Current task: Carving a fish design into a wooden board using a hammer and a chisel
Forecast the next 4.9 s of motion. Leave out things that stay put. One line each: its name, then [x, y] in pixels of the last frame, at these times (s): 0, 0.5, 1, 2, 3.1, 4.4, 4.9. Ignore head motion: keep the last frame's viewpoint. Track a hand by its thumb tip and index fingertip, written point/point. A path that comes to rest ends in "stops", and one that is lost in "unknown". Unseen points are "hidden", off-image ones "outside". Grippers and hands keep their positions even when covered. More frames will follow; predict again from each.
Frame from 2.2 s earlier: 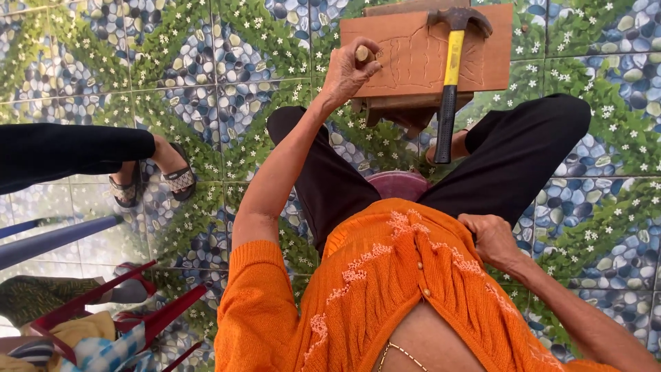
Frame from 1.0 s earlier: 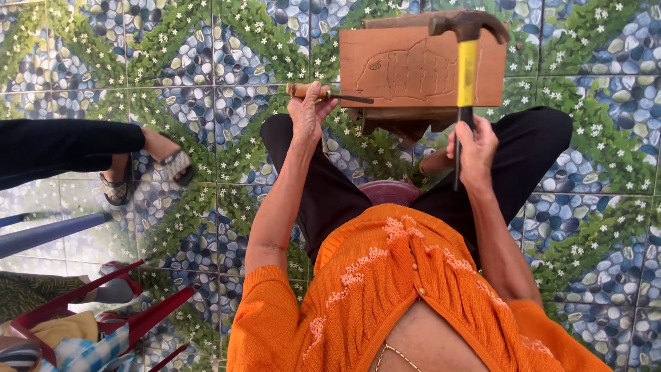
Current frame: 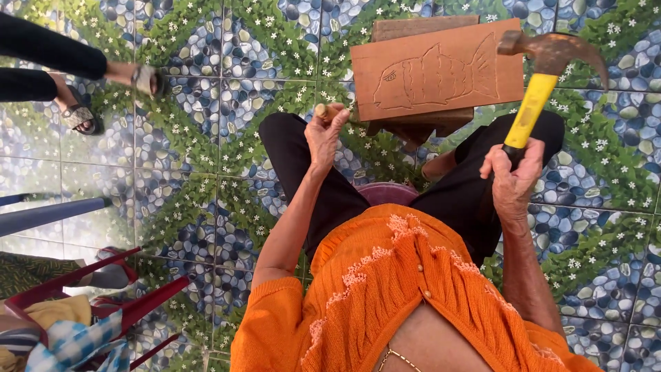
yellow-handled claw hammer: [529, 112] [525, 135] [492, 132] [486, 132] [486, 134] [505, 133] [509, 137]
wooden-handled chisel: [329, 112] [347, 105] [360, 92] [372, 108] [393, 115] [325, 80] [369, 98]
left hand: [345, 112]/[343, 111] [352, 109]/[343, 101] [366, 91]/[357, 81] [377, 104]/[370, 97] [407, 114]/[391, 111] [335, 82]/[330, 77] [383, 104]/[374, 91]
right hand: [498, 150]/[511, 146] [509, 166]/[511, 159] [487, 158]/[489, 153] [484, 159]/[484, 156] [480, 162]/[487, 153] [495, 164]/[500, 153] [499, 163]/[495, 165]

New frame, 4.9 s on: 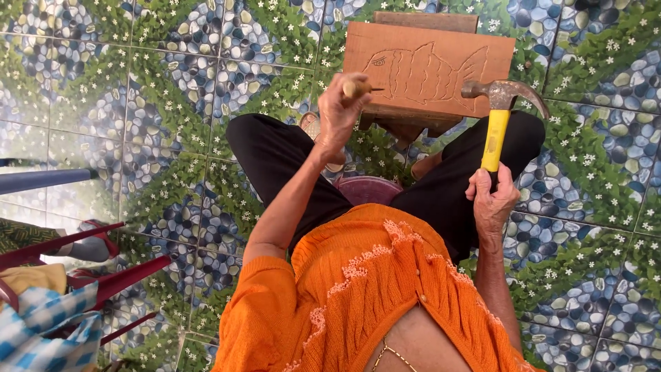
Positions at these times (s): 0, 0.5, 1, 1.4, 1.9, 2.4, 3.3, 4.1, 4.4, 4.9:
yellow-handled claw hammer: [495, 139] [496, 141] [497, 141] [497, 141] [497, 141] [461, 196] [440, 199] [453, 205] stops
wooden-handled chisel: [360, 89] [384, 120] [392, 130] [395, 132] [396, 129] [405, 123] stops
left hand: [374, 96]/[365, 82] [389, 151]/[392, 122] [388, 149]/[402, 141] [395, 152]/[407, 144] [395, 143]/[408, 137] [401, 138]/[417, 126] [400, 134]/[414, 123] [419, 142]/[420, 135] [413, 142]/[417, 136] [412, 142]/[419, 136]
right hand: [484, 166]/[480, 168] [483, 165]/[481, 168] [484, 167]/[484, 165] [483, 167]/[484, 165] [483, 167]/[484, 164] [451, 216]/[464, 208] [435, 221]/[446, 218] [445, 219]/[455, 220] stops

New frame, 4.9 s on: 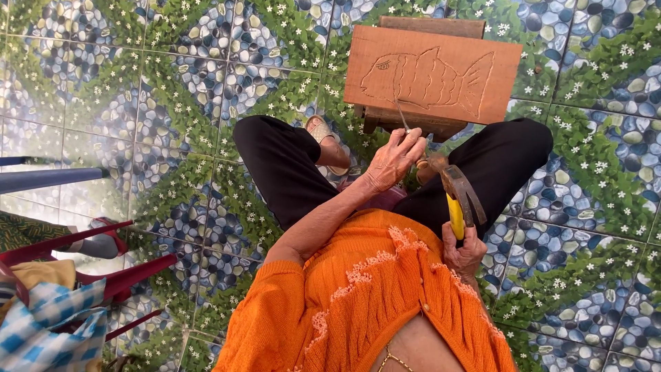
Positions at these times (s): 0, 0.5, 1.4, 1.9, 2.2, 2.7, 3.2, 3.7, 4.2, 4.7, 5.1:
yellow-handled claw hammer: [455, 211] [455, 212] [455, 212] [449, 207] [458, 206] [475, 204] [466, 204] [464, 203] [462, 202] [439, 156] [434, 139]
wooden-handled chisel: [408, 131] [410, 128] [411, 125] [407, 125] [406, 123] [403, 128] [368, 108] [374, 110] [378, 108] [388, 100] [386, 96]
left hand: [415, 148]/[422, 142] [415, 143]/[425, 135] [414, 138]/[424, 128] [411, 140]/[421, 132] [409, 139]/[419, 129] [408, 144]/[412, 126] [372, 110]/[368, 104] [382, 114]/[380, 103] [387, 110]/[384, 100] [398, 107]/[394, 89] [398, 102]/[393, 93]
right hand: [448, 227]/[458, 226] [447, 227]/[457, 225] [445, 228]/[458, 225] [442, 224]/[455, 219] [449, 221]/[458, 225] [458, 216]/[462, 227] [453, 218]/[460, 225] [453, 217]/[460, 223] [451, 217]/[458, 222] [455, 187]/[449, 168] [445, 175]/[447, 167]

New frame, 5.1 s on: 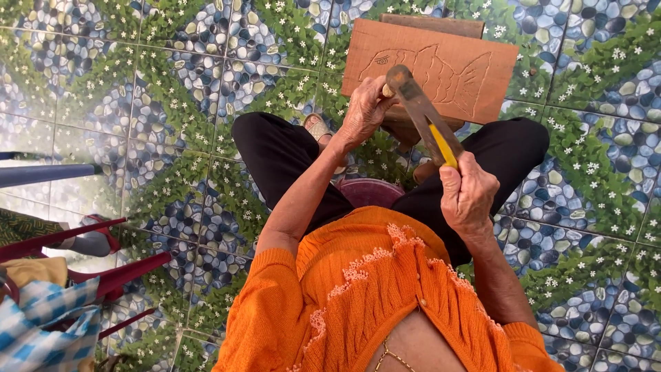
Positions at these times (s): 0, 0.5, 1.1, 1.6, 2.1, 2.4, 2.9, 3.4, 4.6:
yellow-handled claw hammer: [436, 134] [488, 137] [497, 142] [485, 140] [435, 131] [446, 130] [495, 129] [497, 128] [480, 125]
wooden-handled chisel: [388, 91] [367, 87] [372, 94] [385, 90] [393, 91] [395, 87] [365, 91] [364, 89] [376, 91]
left hand: [399, 98]/[395, 88] [377, 89]/[374, 79] [381, 98]/[378, 87] [395, 96]/[392, 87] [402, 92]/[402, 90] [403, 95]/[401, 84] [377, 92]/[372, 84] [370, 91]/[369, 84] [384, 96]/[384, 84]
right hand: [447, 169]/[449, 162] [495, 159]/[467, 166] [487, 166]/[475, 172] [484, 166]/[467, 171] [444, 158]/[446, 146] [455, 160]/[448, 152] [495, 152]/[480, 157] [496, 152]/[480, 157] [484, 148]/[470, 152]

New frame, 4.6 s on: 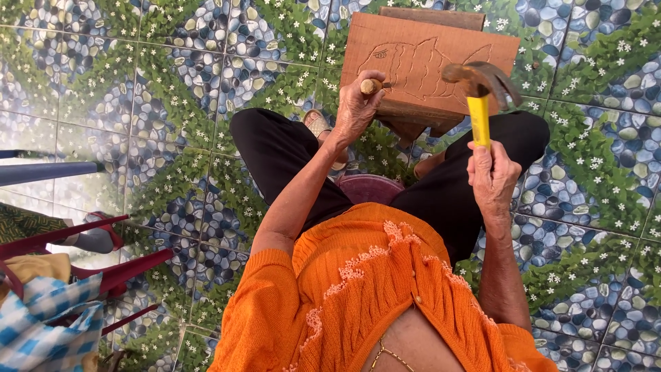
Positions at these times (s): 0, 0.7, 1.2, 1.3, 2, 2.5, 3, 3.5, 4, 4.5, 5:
yellow-handled claw hammer: [479, 120] [427, 116] [454, 117] [467, 118] [479, 127] [462, 127] [418, 145] [464, 142] [464, 144] [438, 147] [473, 133]
wooden-handled chisel: [374, 86] [376, 83] [364, 87] [362, 95] [373, 103] [375, 104] [370, 104] [364, 104] [372, 103] [378, 96] [356, 99]
left hand: [382, 92]/[382, 79] [386, 88]/[386, 81] [370, 88]/[369, 77] [365, 97]/[362, 85] [383, 105]/[380, 94] [386, 108]/[384, 94] [389, 103]/[388, 88] [370, 107]/[365, 93] [381, 105]/[376, 91] [391, 97]/[389, 84] [364, 100]/[358, 90]
right hand: [483, 143]/[469, 148] [437, 146]/[441, 130] [461, 142]/[444, 145] [472, 144]/[452, 147] [481, 153]/[461, 155] [466, 153]/[450, 154] [429, 166]/[431, 156] [472, 165]/[457, 162] [471, 166]/[457, 163] [446, 166]/[446, 150] [475, 154]/[459, 155]

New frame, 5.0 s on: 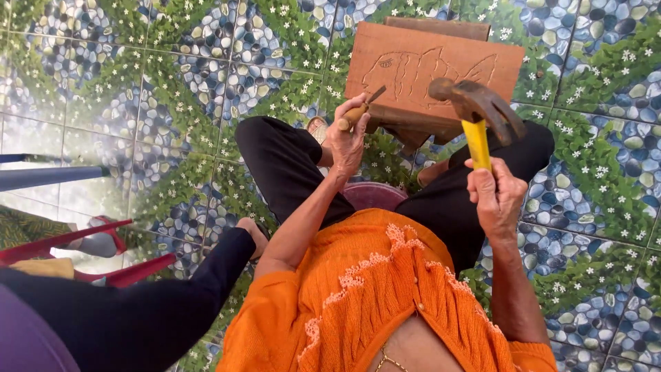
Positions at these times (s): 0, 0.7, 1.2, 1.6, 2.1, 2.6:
yellow-handled claw hammer: [477, 144] [482, 140] [483, 142] [479, 142] [480, 143] [429, 135]
wooden-handled chisel: [360, 109] [377, 104] [377, 106] [375, 105] [377, 105] [377, 97]
left hand: [368, 110]/[362, 100] [387, 106]/[383, 93] [388, 110]/[384, 96] [384, 109]/[380, 95] [389, 107]/[384, 93] [388, 99]/[384, 95]
right hand: [479, 165]/[464, 165] [487, 161]/[472, 166] [488, 162]/[473, 166] [484, 163]/[470, 167] [485, 163]/[471, 167] [437, 160]/[442, 138]

